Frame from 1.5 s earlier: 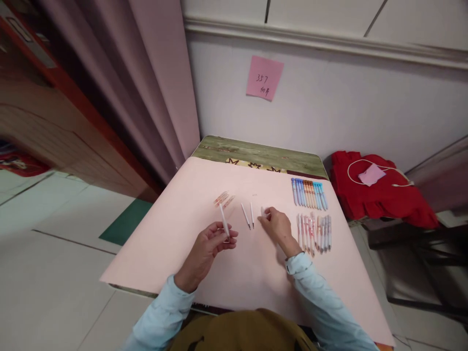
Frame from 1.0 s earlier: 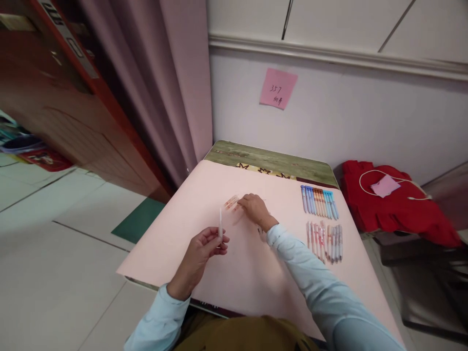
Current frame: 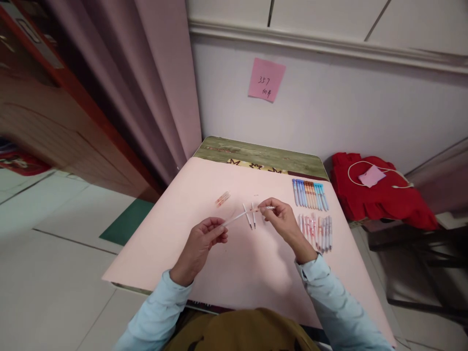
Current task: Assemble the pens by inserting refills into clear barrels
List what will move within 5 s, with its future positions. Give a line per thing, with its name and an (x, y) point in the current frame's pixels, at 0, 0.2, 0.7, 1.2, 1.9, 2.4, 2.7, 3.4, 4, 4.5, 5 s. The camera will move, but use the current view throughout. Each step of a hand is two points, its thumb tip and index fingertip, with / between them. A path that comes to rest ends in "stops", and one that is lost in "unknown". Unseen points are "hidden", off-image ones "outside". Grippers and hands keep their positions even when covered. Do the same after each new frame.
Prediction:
clear lower pen barrel with white refill: (229, 221) (229, 221) (250, 225) (254, 228) (255, 224) (257, 227) (258, 230) (265, 237) (294, 234) (296, 236) (298, 239)
clear orange-patterned upper pen barrel: (263, 209) (261, 211) (259, 199) (261, 195) (263, 196) (263, 201) (265, 204) (269, 211) (294, 219) stops
left hand: (226, 226)/(225, 224) (227, 226)/(226, 224) (252, 233)/(255, 234) (257, 230)/(265, 231) (260, 236)/(259, 236) (262, 240)/(260, 240) (264, 243)/(261, 242) (275, 244)/(267, 245) (302, 240)/(296, 239) (267, 237)/(265, 238) (223, 201)/(220, 200)
right hand: (261, 209)/(259, 209) (259, 212)/(258, 212) (257, 206)/(249, 208) (259, 205)/(253, 210) (260, 209)/(249, 209) (259, 214)/(253, 213) (261, 216)/(252, 214) (271, 221)/(267, 224) (338, 234)/(330, 232) (310, 225)/(304, 225) (262, 228)/(263, 232)

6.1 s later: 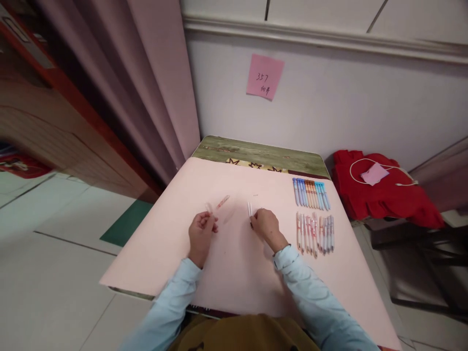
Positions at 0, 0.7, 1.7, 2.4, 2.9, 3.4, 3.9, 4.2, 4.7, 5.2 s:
clear pink-patterned upper pen barrel: (211, 210) (235, 229) (240, 205) (252, 214) hidden hidden hidden hidden hidden hidden
white pen refill: (251, 209) (251, 209) (276, 190) (276, 196) (287, 190) (289, 189) (285, 189) (280, 191) (277, 191) (258, 206)
white pen refill: (249, 210) (266, 216) stops
clear lower pen barrel: (228, 216) (228, 216) hidden hidden (254, 198) (250, 198) (259, 209) (258, 211) stops
left hand: (215, 216)/(212, 215) (235, 239)/(234, 233) (242, 209)/(239, 205) (233, 213)/(233, 214) (257, 196)/(258, 196) (253, 199)/(253, 198) (262, 204)/(268, 206) (263, 205)/(269, 209) (263, 206)/(269, 210) (259, 205)/(261, 207)
right hand: (256, 218)/(256, 220) (263, 215)/(261, 217) (277, 202)/(277, 197) (275, 195)/(277, 197) (288, 190)/(288, 189) (292, 188)/(291, 189) (288, 188)/(287, 190) (283, 189)/(283, 189) (279, 191)/(279, 190) (272, 198)/(269, 196)

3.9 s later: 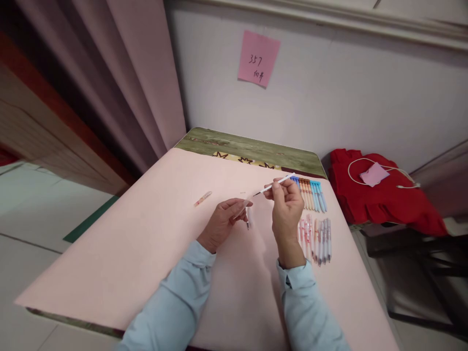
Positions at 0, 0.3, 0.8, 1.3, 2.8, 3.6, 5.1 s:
clear pink-patterned upper pen barrel: hidden hidden hidden hidden (266, 192) (265, 204) (264, 188)
white pen refill: (274, 184) (269, 187) (265, 187) (241, 204) (246, 207) (217, 190) (221, 192)
clear lower pen barrel: (242, 209) (241, 211) (243, 211) (239, 213) (245, 220) (219, 201) (217, 204)
left hand: (244, 202)/(252, 205) (246, 204)/(253, 209) (246, 204)/(254, 210) (240, 203)/(243, 206) (249, 214)/(251, 215) (223, 195)/(225, 190) (216, 195)/(221, 189)
right hand: (276, 182)/(276, 185) (271, 183)/(271, 184) (266, 185)/(266, 186) (256, 195)/(254, 192) (265, 192)/(265, 189) (263, 200)/(267, 204) (255, 187)/(259, 187)

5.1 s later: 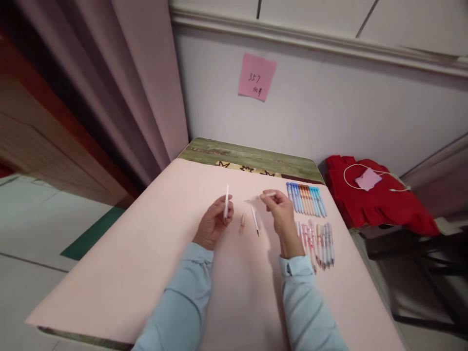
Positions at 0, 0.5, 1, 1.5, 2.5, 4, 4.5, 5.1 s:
clear pink-patterned upper pen barrel: (269, 195) (271, 185) (260, 193) (256, 191) (252, 192) (251, 193) (287, 225) (300, 228)
white pen refill: (227, 200) (251, 205) hidden hidden hidden hidden hidden hidden
clear lower pen barrel: (225, 212) (247, 214) (247, 219) (248, 218) (247, 219) (248, 217) (286, 249) (300, 246)
left hand: (225, 203)/(228, 197) (250, 210)/(254, 208) (249, 214)/(253, 211) (250, 212)/(253, 209) (249, 212)/(250, 208) (250, 210)/(249, 206) (287, 243)/(283, 236) (248, 211)/(245, 210)
right hand: (261, 194)/(263, 194) (267, 184)/(264, 190) (255, 193)/(257, 200) (252, 195)/(253, 201) (246, 200)/(244, 200) (242, 198)/(251, 202) unknown

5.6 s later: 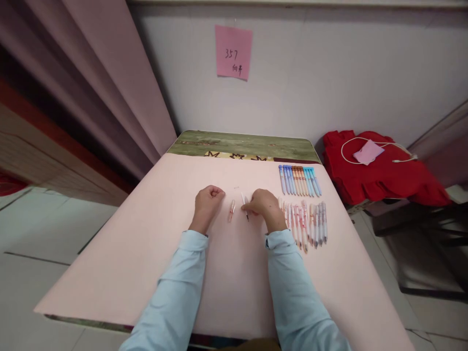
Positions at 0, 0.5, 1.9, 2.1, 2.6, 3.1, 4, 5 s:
white pen refill: (245, 207) (246, 209) (236, 182) (213, 166) (206, 166) (210, 167) (208, 165) (194, 168)
translucent gray lower pen barrel: (248, 202) (257, 191) (260, 177) (255, 173) (239, 171) (234, 174) (232, 176) (197, 180)
left hand: (224, 195)/(223, 196) (247, 201)/(243, 205) (236, 184)/(236, 187) (213, 163)/(212, 168) (206, 162)/(205, 166) (210, 163)/(208, 167) (210, 163)/(208, 170) (195, 162)/(201, 164)
right hand: (245, 209)/(253, 212) (260, 196)/(260, 199) (263, 173)/(264, 175) (259, 171)/(260, 170) (244, 168)/(248, 170) (237, 170)/(241, 173) (233, 174)/(235, 181) (241, 189)/(236, 179)

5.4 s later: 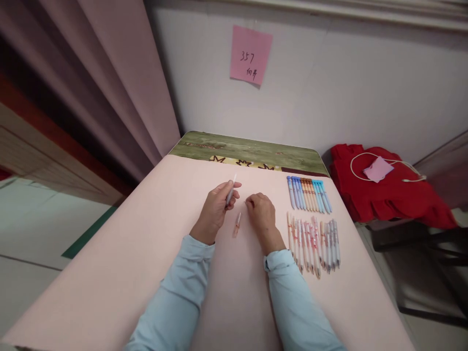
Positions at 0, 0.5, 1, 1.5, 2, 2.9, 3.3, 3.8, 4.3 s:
clear orange-patterned upper pen barrel: (238, 223) (238, 223) (238, 223) (237, 209) (237, 192) (242, 193) (250, 198) (271, 185) (265, 184)
white pen refill: (232, 189) (224, 188) (224, 186) (240, 211) (220, 185) (230, 189) (241, 192) (260, 193) (258, 194)
translucent gray lower pen barrel: (229, 198) (221, 197) (227, 197) (225, 197) (223, 197) (233, 199) (241, 207) (254, 199) (253, 200)
tiny metal pen spring: (246, 201) (250, 203) (247, 202) (257, 193) (246, 193) (254, 191) hidden hidden hidden
left hand: (234, 181)/(240, 186) (229, 183)/(230, 185) (230, 187)/(230, 186) (240, 223)/(236, 223) (234, 185)/(231, 192) (242, 186)/(239, 193) (252, 191)/(248, 202) (260, 199)/(255, 203) (258, 200)/(255, 199)
right hand: (250, 201)/(247, 204) (256, 203)/(253, 204) (253, 204)/(247, 203) (260, 197)/(258, 195) (248, 195)/(250, 194) (255, 186)/(256, 192) (250, 198)/(255, 205) (271, 183)/(271, 186) (262, 185)/(262, 192)

